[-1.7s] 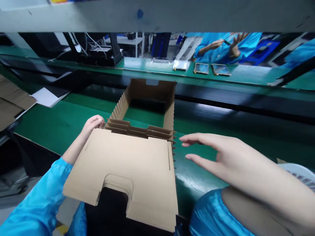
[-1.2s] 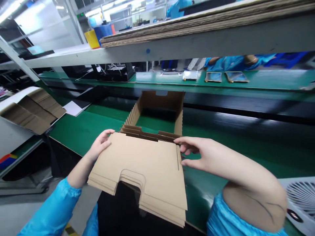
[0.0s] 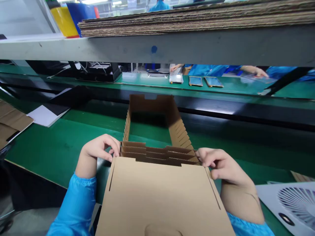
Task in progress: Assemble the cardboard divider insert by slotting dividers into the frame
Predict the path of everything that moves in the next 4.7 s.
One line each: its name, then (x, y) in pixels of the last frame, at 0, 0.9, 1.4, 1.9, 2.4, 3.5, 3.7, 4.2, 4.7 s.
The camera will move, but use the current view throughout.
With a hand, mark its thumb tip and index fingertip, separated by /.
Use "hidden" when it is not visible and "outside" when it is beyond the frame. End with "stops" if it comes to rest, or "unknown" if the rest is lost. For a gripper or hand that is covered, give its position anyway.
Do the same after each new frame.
brown cardboard divider: (161, 200) (164, 173) (163, 172) (161, 168) (165, 130) (153, 137) (154, 138) (157, 140) (158, 140)
left hand: (114, 164)/(117, 159) (119, 145)/(121, 141) (121, 142)/(121, 139) (120, 143)/(118, 143) (121, 137)/(120, 137) (122, 140)/(120, 138) (122, 141)/(120, 138) (126, 144)/(123, 141) (125, 143)/(121, 141)
right hand: (213, 178)/(204, 170) (203, 155)/(199, 158) (201, 160)/(195, 154) (196, 156)/(196, 155) (195, 143)/(196, 144) (192, 146)/(192, 148) (191, 146)/(190, 146) (193, 148)/(192, 150) (192, 153)/(188, 152)

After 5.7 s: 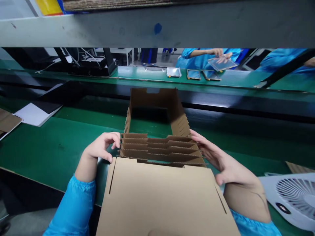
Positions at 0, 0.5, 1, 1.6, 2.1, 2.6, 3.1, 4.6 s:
brown cardboard divider: (163, 199) (163, 199) (163, 199) (160, 190) (161, 159) (161, 159) (158, 153) (160, 145)
brown cardboard divider: hidden hidden hidden hidden (162, 174) (162, 175) (159, 167) (163, 163)
left hand: (112, 163)/(116, 149) (107, 159)/(113, 148) (114, 148)/(112, 144) (111, 154)/(112, 145) (118, 129)/(116, 131) (117, 133)/(117, 133) (116, 128)/(115, 128) (113, 133)/(116, 131)
right hand: (218, 183)/(192, 140) (211, 168)/(191, 142) (204, 164)/(188, 141) (207, 164)/(188, 142) (196, 135)/(192, 135) (199, 138)/(192, 139) (199, 135)/(192, 138) (202, 141)/(193, 136)

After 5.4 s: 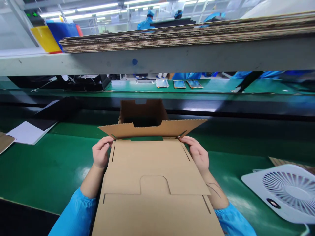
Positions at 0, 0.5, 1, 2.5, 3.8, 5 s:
brown cardboard divider: (150, 130) (145, 136) (145, 136) (151, 136) (147, 141) hidden
brown cardboard divider: (153, 165) (153, 165) (153, 165) (153, 165) (153, 165) (151, 154)
left hand: (109, 143)/(112, 141) (110, 141)/(111, 141) (112, 141)/(112, 146) (118, 143)/(115, 145) (119, 150)/(118, 149) (110, 149)/(112, 148)
right hand: (191, 145)/(180, 143) (195, 143)/(183, 142) (192, 142)/(181, 142) (181, 141)/(183, 142) unknown

